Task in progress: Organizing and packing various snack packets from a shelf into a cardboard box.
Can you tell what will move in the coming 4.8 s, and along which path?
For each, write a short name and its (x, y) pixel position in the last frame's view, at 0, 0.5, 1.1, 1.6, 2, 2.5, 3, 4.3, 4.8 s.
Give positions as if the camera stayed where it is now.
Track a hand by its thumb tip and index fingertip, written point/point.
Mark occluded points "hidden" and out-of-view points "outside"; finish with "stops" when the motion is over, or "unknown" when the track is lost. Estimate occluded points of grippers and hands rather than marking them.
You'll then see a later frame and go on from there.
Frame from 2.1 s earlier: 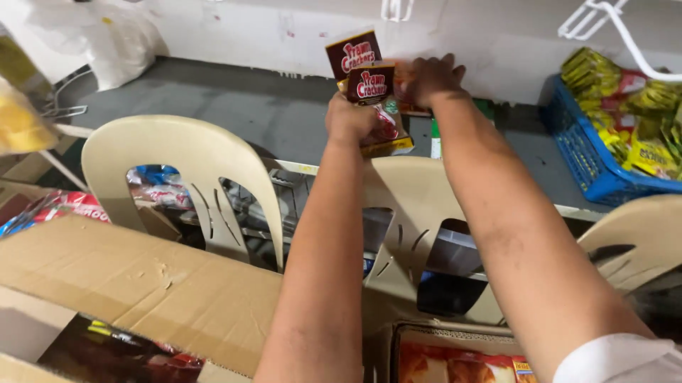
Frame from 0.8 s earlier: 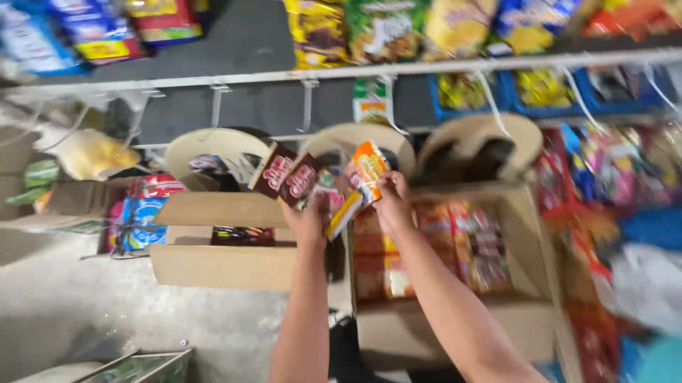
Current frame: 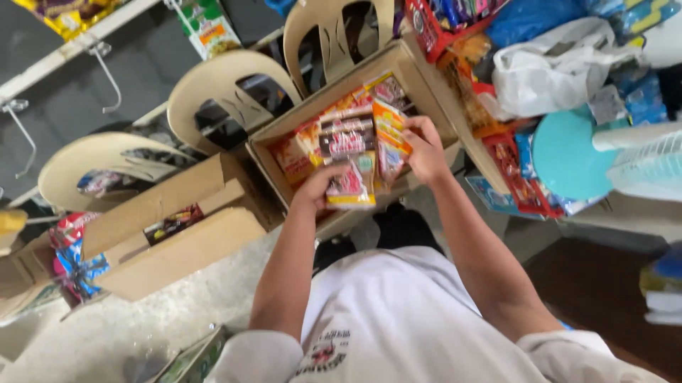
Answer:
brown Prawn Crackers packet: (348, 165) (399, 116) (383, 113) (368, 110) (367, 109) (362, 117) (389, 96) (385, 108) (384, 112)
brown Prawn Crackers packet: (346, 130) (373, 119) (350, 130) (335, 141) (339, 142) (335, 152) (363, 115) (350, 169) (355, 161)
orange snack packet: (391, 140) (418, 134) (412, 132) (385, 115) (359, 102) (361, 98) (365, 76) stops
left hand: (347, 168)/(354, 168) (374, 154)/(372, 144) (364, 153)/(360, 151) (356, 158)/(354, 156) (358, 157)/(352, 153) (356, 169)/(349, 163) (381, 140)/(376, 140) (351, 170)/(346, 170) (357, 163)/(348, 159)
right hand: (405, 134)/(405, 128) (433, 122)/(415, 116) (416, 128)/(408, 130) (392, 119)/(388, 115) (373, 110)/(376, 111) (373, 109)/(353, 99) (381, 111)/(368, 117) (390, 138)/(391, 120) (392, 151)/(380, 137)

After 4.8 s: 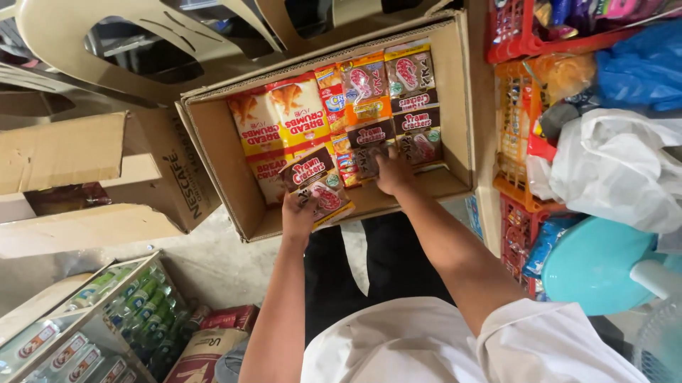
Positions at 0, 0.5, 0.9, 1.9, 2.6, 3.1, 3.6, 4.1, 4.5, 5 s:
brown Prawn Crackers packet: (318, 188) (368, 154) (381, 135) (383, 116) (372, 101) (363, 97) (367, 100) (373, 97) stops
left hand: (318, 193)/(309, 181) (360, 161)/(350, 159) (375, 153)/(364, 144) (366, 141)/(357, 134) (356, 129)/(348, 108) (353, 126)/(342, 109) (369, 127)/(364, 102) (378, 120)/(373, 92) (381, 129)/(373, 99) (384, 155)/(379, 117)
right hand: (381, 174)/(373, 150) (379, 160)/(386, 148) (397, 147)/(397, 131) (387, 132)/(387, 122) (377, 129)/(378, 98) (373, 129)/(363, 85) (380, 125)/(392, 84) (379, 113)/(392, 84) (388, 120)/(398, 96) (382, 134)/(392, 104)

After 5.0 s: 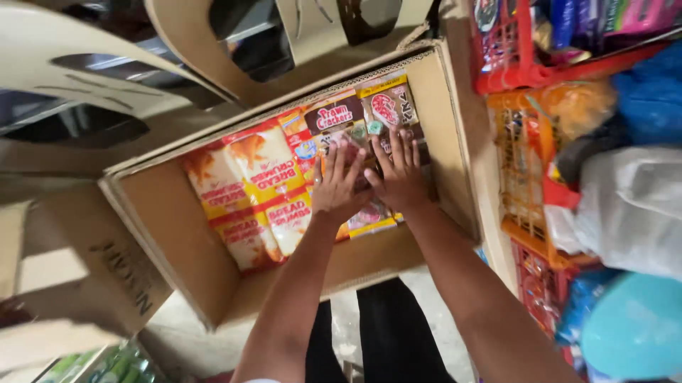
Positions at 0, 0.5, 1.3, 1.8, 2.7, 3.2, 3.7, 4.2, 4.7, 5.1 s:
yellow Pillows packet: hidden hidden hidden hidden hidden hidden hidden hidden outside (200, 228)
left hand: (372, 194)/(362, 150) (360, 249)/(349, 202) outside/(84, 266) outside unknown
right hand: (366, 170)/(375, 134) (373, 322)/(419, 228) unknown

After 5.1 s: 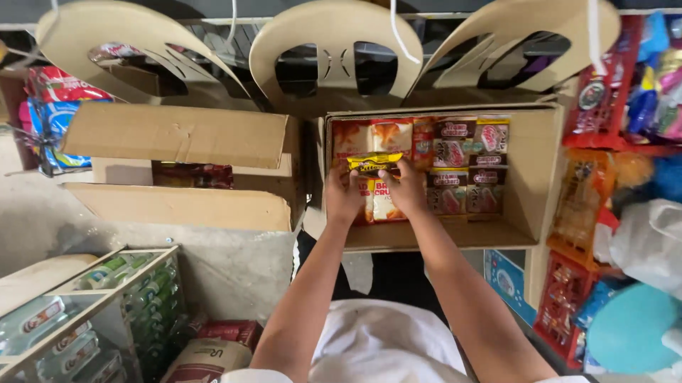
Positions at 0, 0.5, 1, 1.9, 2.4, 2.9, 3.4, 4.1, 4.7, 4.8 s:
yellow Pillows packet: (374, 164) (360, 119) (363, 117) (346, 105) stops
yellow Pillows packet: outside outside outside outside outside outside (386, 181) (354, 130) (348, 127) (346, 132)
left hand: (357, 171)/(351, 161) (357, 128)/(354, 130) (361, 138)/(361, 138) outside outside outside (345, 181)/(360, 164) (330, 142)/(333, 135) (327, 147)/(332, 124) (331, 146)/(333, 129)
right hand: (380, 172)/(390, 162) (362, 123)/(367, 115) (366, 126)/(372, 116) outside outside outside (394, 213)/(403, 167) (364, 132)/(362, 123) (349, 135)/(358, 132) (348, 142)/(355, 137)

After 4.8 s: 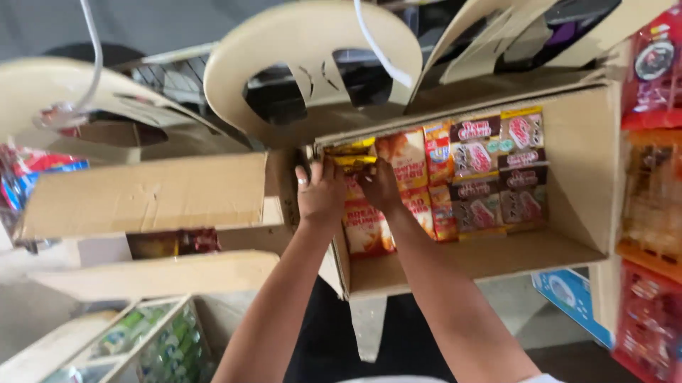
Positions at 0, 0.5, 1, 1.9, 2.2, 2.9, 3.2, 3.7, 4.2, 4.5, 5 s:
yellow Pillows packet: (353, 163) (341, 130) stops
yellow Pillows packet: hidden hidden hidden hidden hidden hidden hidden hidden hidden (299, 319) (379, 204)
left hand: (336, 184)/(336, 164) (379, 223)/(370, 209) unknown
right hand: (356, 174)/(365, 167) (399, 232)/(385, 206) (609, 329)/(493, 212) (498, 321)/(448, 212) unknown

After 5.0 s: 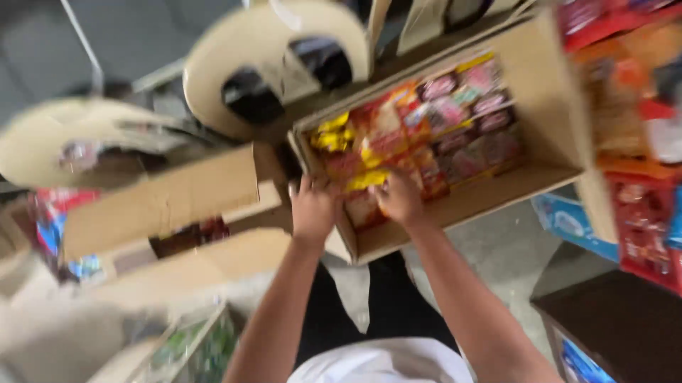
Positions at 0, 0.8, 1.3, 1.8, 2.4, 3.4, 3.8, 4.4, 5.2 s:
yellow Pillows packet: (368, 181) (344, 147) (328, 149) stops
yellow Pillows packet: outside outside outside outside outside outside outside outside (363, 196)
left hand: (343, 194)/(339, 179) (322, 160)/(323, 156) (327, 180)/(322, 156) (321, 185)/(343, 147) (141, 185)/(200, 174) outside outside unknown
right hand: (371, 183)/(372, 165) (350, 157)/(354, 148) (359, 171)/(368, 157) (333, 228)/(328, 169) outside/(254, 280) outside outside unknown

